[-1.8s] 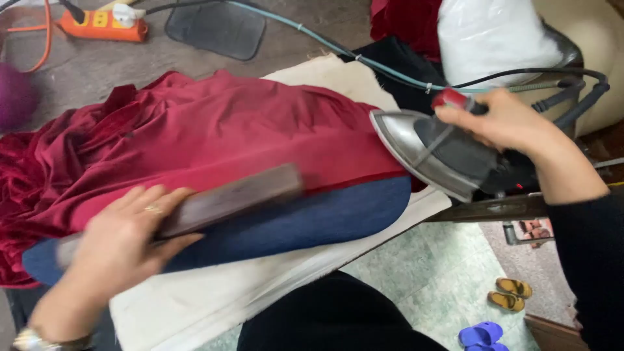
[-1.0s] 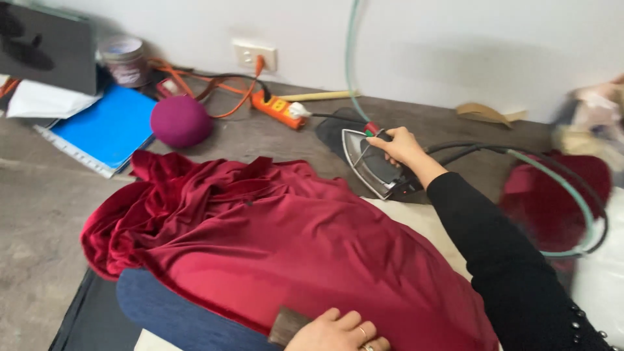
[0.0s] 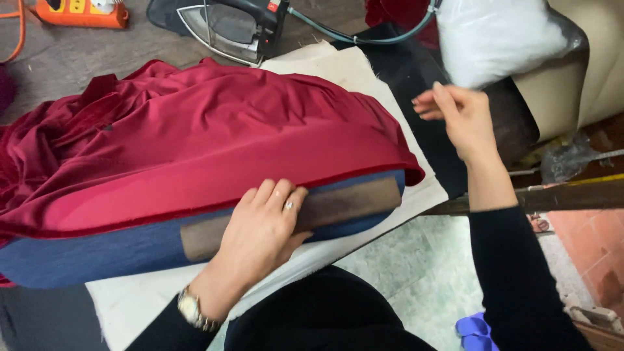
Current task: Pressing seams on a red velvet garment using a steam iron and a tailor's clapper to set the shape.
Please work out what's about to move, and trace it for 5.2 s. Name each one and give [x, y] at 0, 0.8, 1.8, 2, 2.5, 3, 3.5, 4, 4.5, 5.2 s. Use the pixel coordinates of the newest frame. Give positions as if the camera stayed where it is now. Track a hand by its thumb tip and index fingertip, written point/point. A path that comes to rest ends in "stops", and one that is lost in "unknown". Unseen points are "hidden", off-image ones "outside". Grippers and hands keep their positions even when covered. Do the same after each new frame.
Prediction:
wooden tailor's clapper: [293, 214] [87, 264] outside stops
red velvet garment: [205, 146] [205, 146] [205, 146] [189, 149] [175, 137] [155, 132] [157, 147] [182, 141] [152, 177] [192, 173]
left hand: [301, 239]/[303, 190] [183, 244]/[154, 200] outside outside outside outside [7, 320]/outside [39, 196]/[50, 180] outside outside
right hand: [436, 84]/[420, 97] [355, 144]/[342, 158] [242, 217]/[228, 202] [243, 201]/[232, 197] [250, 165]/[244, 159] [277, 126]/[273, 121] [303, 161]/[296, 161] [289, 161]/[279, 152] [313, 166]/[302, 164] [296, 168]/[284, 169]

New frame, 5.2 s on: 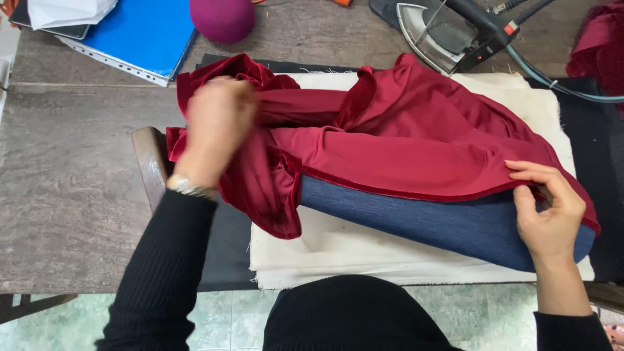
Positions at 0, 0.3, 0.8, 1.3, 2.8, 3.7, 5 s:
red velvet garment: [375, 146] [370, 142] [371, 139] [372, 147] [366, 148] [358, 152] [360, 153]
left hand: [244, 100]/[251, 102] [169, 155]/[175, 154] [244, 151]/[236, 161] [246, 121]/[245, 132] [265, 209]/[250, 207] [247, 221]/[246, 218] [252, 188]/[250, 184]
right hand: [524, 183]/[513, 179] [530, 181]/[518, 177] [527, 176]/[517, 172] [524, 212]/[515, 210] [433, 156]/[427, 154] [395, 180]/[392, 177] [344, 227]/[335, 221]

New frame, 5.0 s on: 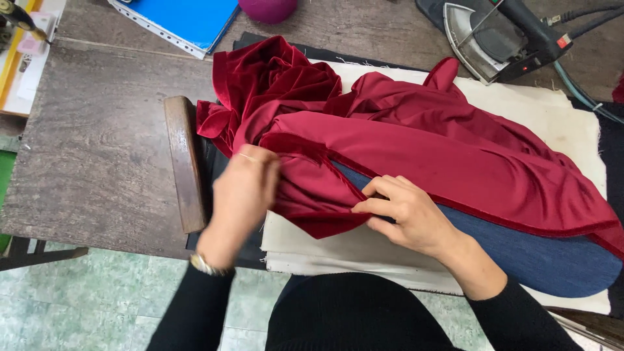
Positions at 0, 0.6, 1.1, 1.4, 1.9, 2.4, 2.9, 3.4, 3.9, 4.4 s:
red velvet garment: [390, 146] [387, 138] [387, 138] [388, 138] [386, 137] [390, 135] [387, 141] [391, 140] [394, 142] [391, 131]
left hand: [277, 166]/[275, 162] [262, 159]/[265, 134] [238, 146]/[251, 135] [256, 148]/[270, 123] [297, 165]/[316, 143] [281, 130]/[283, 126] [279, 128]/[267, 134] [363, 188]/[374, 179] [373, 184]/[380, 179] [271, 128]/[257, 145]
right hand: [364, 218]/[356, 210] [362, 207]/[356, 200] [363, 208]/[360, 203] [358, 210]/[355, 206] [374, 195]/[373, 194] [395, 193]/[394, 190] [382, 192]/[379, 181] [455, 213]/[438, 195] [489, 221]/[475, 205] [357, 172]/[350, 130]

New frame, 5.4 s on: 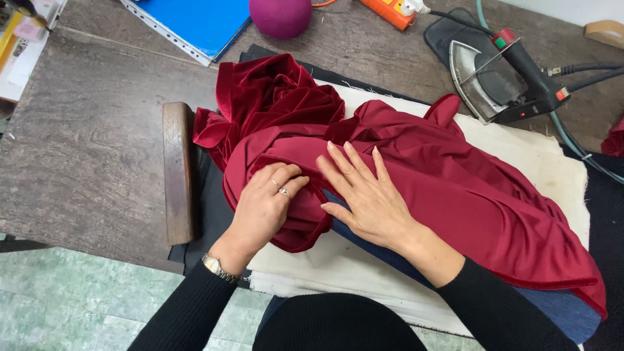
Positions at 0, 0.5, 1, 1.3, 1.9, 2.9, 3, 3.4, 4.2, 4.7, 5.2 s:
steam iron: [505, 80] [505, 80] [505, 76] [509, 77] [500, 183] [407, 217] [430, 227] [564, 206] [541, 117] [509, 282] [429, 257]
red velvet garment: [395, 171] [376, 168] [375, 166] [379, 167] [356, 174] [346, 156] [348, 162] [376, 183] [384, 178] [359, 176] [353, 171]
left hand: [292, 186]/[306, 180] [288, 195]/[322, 172] [297, 191]/[317, 172] [299, 191]/[318, 170] [261, 183]/[278, 166] [263, 182]/[279, 164] [256, 182]/[273, 163] [190, 180]/[166, 173] [264, 144]/[258, 138] [276, 142]/[267, 149] [269, 157]/[279, 146]
right hand: [321, 206]/[317, 159] [472, 104]/[481, 77] [508, 59]/[513, 73] [501, 52]/[526, 68] [538, 133]/[567, 167] [401, 215]/[455, 209] [426, 226]/[475, 220] [564, 168]/[620, 192] [539, 88]/[563, 104] [518, 269]/[540, 274] [425, 241]/[462, 271]

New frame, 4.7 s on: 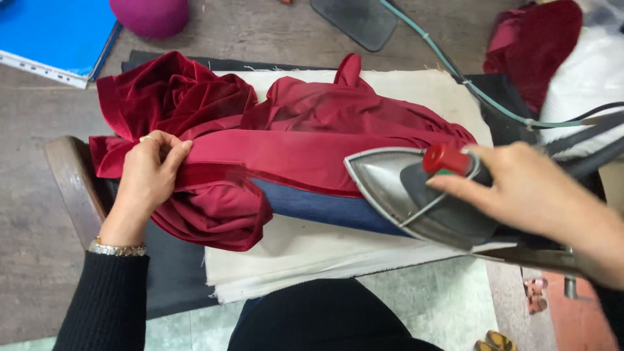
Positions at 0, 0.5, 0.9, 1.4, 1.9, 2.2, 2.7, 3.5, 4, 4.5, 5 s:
steam iron: [429, 195] [361, 199] [437, 212] [444, 103] [378, 20] [376, 26] [385, 35] stops
wooden tailor's clapper: [78, 195] [78, 195] [78, 195] [78, 195] [83, 200] [78, 189] [297, 153] [45, 239] outside stops
red velvet garment: [288, 151] [280, 148] [291, 149] [302, 143] [302, 143] [302, 143] [302, 143] [306, 155] [307, 150] [314, 149] [248, 132]
left hand: [187, 142]/[181, 152] [184, 159]/[190, 145] [157, 165]/[169, 150] [105, 182]/[98, 157] [113, 213]/[56, 210] [108, 204]/[58, 202] [296, 192]/[316, 146] [67, 234]/[17, 232] [152, 233]/[141, 202] [53, 176]/[83, 173] outside
right hand: [432, 181]/[451, 180] [352, 186]/[392, 201] [430, 184]/[459, 202] [441, 54]/[488, 85] outside/[393, 17] [382, 2]/[399, 5] [459, 118]/[451, 123] [479, 176]/[480, 156] [462, 160]/[462, 153] [364, 221]/[354, 219] [376, 150]/[361, 151]

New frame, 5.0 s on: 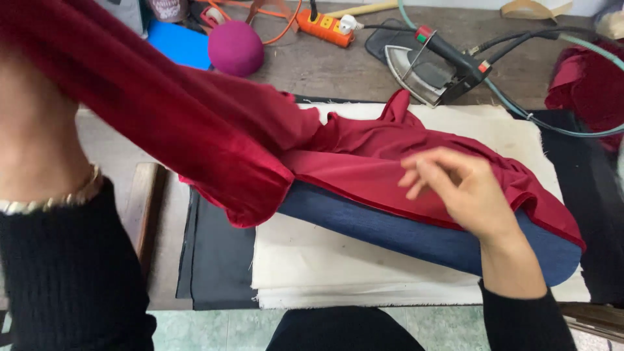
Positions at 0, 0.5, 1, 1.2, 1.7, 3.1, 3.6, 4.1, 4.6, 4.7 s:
red velvet garment: [302, 151] [337, 177] [339, 165] [323, 208] [355, 200] [360, 206] [361, 203] [363, 208] [369, 208] [369, 208]
left hand: [83, 8]/[99, 15] [309, 143]/[294, 113] [174, 168]/[189, 152] [280, 301]/[264, 281] [476, 316]/[470, 311] [251, 211]/[249, 217] [244, 210]/[242, 196] [224, 189]/[207, 192] [210, 143]/[202, 161] [175, 147]/[177, 165]
right hand: [415, 166]/[401, 167] [319, 142]/[313, 150] [451, 185]/[446, 195] [457, 164]/[440, 164] [471, 213]/[460, 205] [437, 250]/[434, 254] [464, 279]/[479, 282] [505, 246]/[492, 242] [559, 249]/[541, 248] [550, 241]/[538, 240]

